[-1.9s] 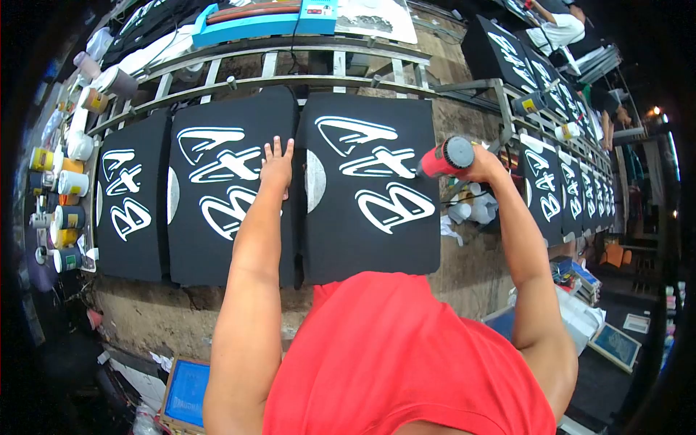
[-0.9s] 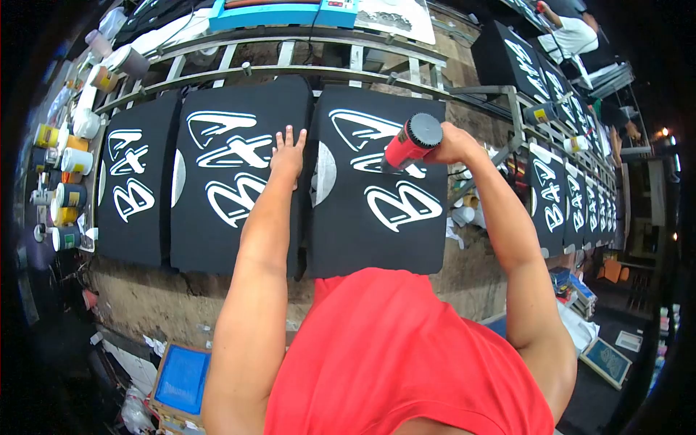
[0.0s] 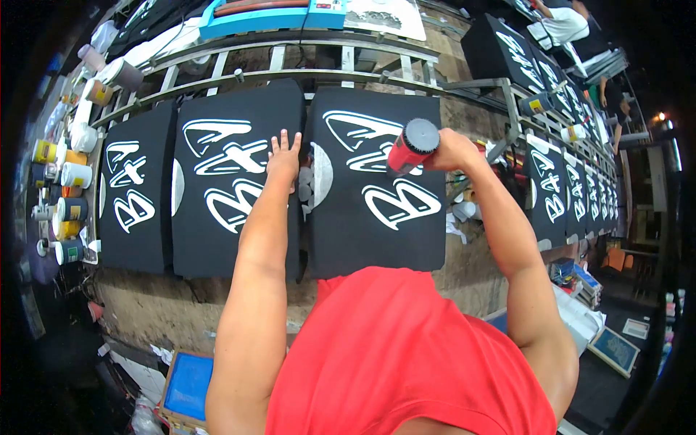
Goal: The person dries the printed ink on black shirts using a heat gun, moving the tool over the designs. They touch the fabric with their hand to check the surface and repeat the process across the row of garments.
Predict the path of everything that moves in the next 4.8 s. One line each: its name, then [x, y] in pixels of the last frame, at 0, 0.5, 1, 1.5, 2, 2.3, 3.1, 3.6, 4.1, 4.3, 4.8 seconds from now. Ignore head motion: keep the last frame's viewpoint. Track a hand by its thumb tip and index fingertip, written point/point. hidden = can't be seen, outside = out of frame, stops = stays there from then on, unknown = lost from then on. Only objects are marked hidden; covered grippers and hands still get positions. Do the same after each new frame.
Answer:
red heat gun: [413, 147] [459, 151] [441, 152] [413, 144] [373, 140] [403, 132] [453, 133] [404, 125] [389, 139] [431, 146] [474, 168]
right hand: [425, 158]/[428, 147] [465, 167]/[466, 154] [453, 171]/[449, 153] [425, 159]/[421, 145] [392, 156]/[392, 142] [416, 148]/[416, 133] [462, 153]/[462, 140] [417, 142]/[417, 124] [405, 154]/[403, 141] [438, 164]/[436, 149] [477, 185]/[476, 168]

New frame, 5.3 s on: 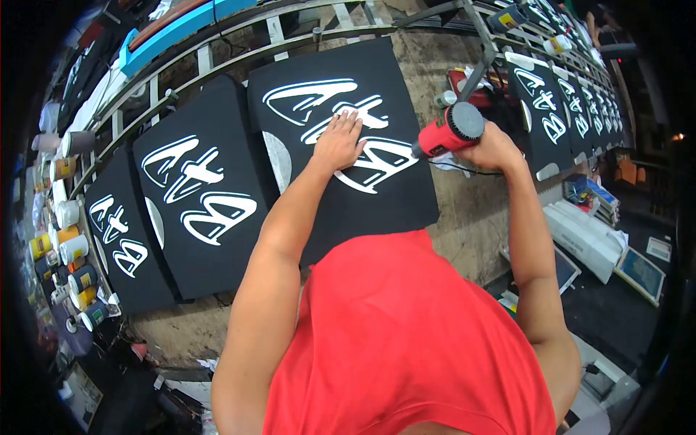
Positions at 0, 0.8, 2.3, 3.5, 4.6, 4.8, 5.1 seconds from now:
red heat gun: [450, 130] [393, 130] [392, 117] [397, 113] [343, 144] [367, 144] [407, 152]
left hand: [364, 137]/[359, 116] [297, 191]/[295, 177] [308, 187]/[297, 167] stops
right hand: [456, 145]/[454, 127] [404, 149]/[401, 128] [406, 134]/[403, 117] [408, 134]/[405, 113] [364, 159]/[355, 139] [383, 160]/[380, 140] [419, 169]/[417, 150]

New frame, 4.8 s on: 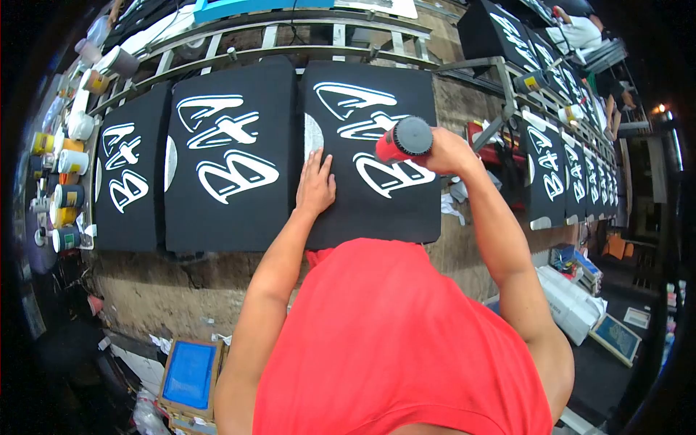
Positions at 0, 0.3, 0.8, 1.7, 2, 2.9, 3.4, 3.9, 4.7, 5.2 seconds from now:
red heat gun: [403, 141] [432, 159] [422, 135] [467, 161] [466, 170] [423, 173] [404, 170] [381, 147] [437, 175] [439, 158]
left hand: [331, 174]/[330, 152] [331, 174]/[330, 153] [331, 173]/[330, 152] [332, 173]/[331, 152] [332, 173]/[331, 152] [343, 207]/[331, 187] [341, 207]/[331, 187] [340, 207]/[330, 187] [370, 196]/[365, 171] [369, 196]/[367, 173]
right hand: [414, 158]/[414, 142] [440, 174]/[441, 160] [430, 152]/[430, 137] [472, 177]/[471, 159] [470, 186]/[468, 170] [436, 187]/[428, 169] [420, 179]/[410, 163] [397, 157]/[385, 142] [449, 187]/[441, 172] [452, 170]/[445, 155]

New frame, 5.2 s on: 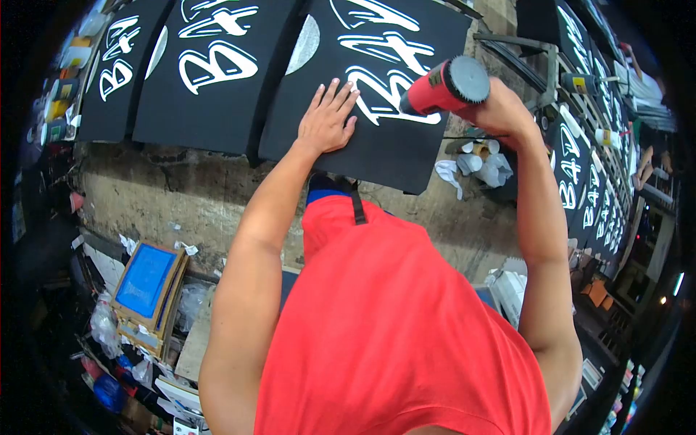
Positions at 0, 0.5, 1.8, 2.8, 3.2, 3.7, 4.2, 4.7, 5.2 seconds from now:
red heat gun: [447, 88] [438, 87] [485, 136] [447, 54] [479, 89] [443, 104] [474, 101] [509, 235] [539, 306]
left hand: [353, 115]/[357, 88] [352, 114]/[357, 89] [397, 131]/[401, 101] [405, 132]/[400, 123] [374, 125]/[377, 120] [341, 69]/[354, 59] [369, 92]/[375, 104] [478, 271]/[489, 234] [525, 325]/[523, 315]
right hand: [460, 107]/[456, 88] [449, 106]/[446, 85] [485, 154]/[487, 133] [455, 77]/[457, 61] [483, 109]/[487, 97] [439, 122]/[447, 106] [461, 119]/[475, 113] [488, 240]/[496, 234] [475, 337]/[488, 311]

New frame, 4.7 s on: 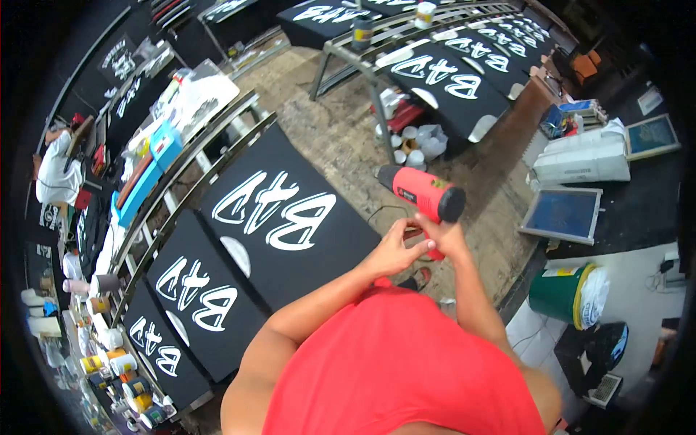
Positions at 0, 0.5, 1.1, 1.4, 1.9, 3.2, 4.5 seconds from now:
red heat gun: [426, 194] [524, 176] [460, 110] [395, 97] [461, 75] [462, 40] [430, 29]
left hand: [430, 242]/[415, 213] [534, 200]/[528, 196] [473, 126]/[467, 122] [414, 112]/[407, 115] [476, 91]/[467, 89] [475, 53]/[465, 53] [432, 33]/[422, 31]
right hand: [417, 217]/[421, 204] [512, 261]/[505, 232] [484, 232]/[487, 234] [503, 212]/[505, 211] [545, 150]/[545, 149] [529, 89]/[524, 90] [514, 70]/[502, 69]

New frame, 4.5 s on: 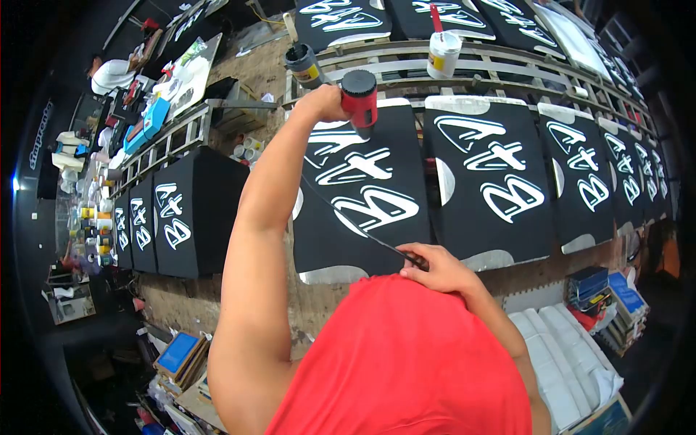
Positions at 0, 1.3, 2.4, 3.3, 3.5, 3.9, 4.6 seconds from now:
red heat gun: [360, 101] [274, 115] [319, 101] [356, 100] [334, 99] [292, 107] [288, 116]
left hand: [348, 114]/[342, 103] [271, 133]/[262, 126] [313, 120]/[306, 108] [346, 117]/[340, 104] [326, 117]/[321, 103] [288, 125]/[280, 116] [285, 133]/[277, 122]
right hand: [403, 271]/[398, 247] [372, 274]/[360, 237] [388, 272]/[378, 239] unknown

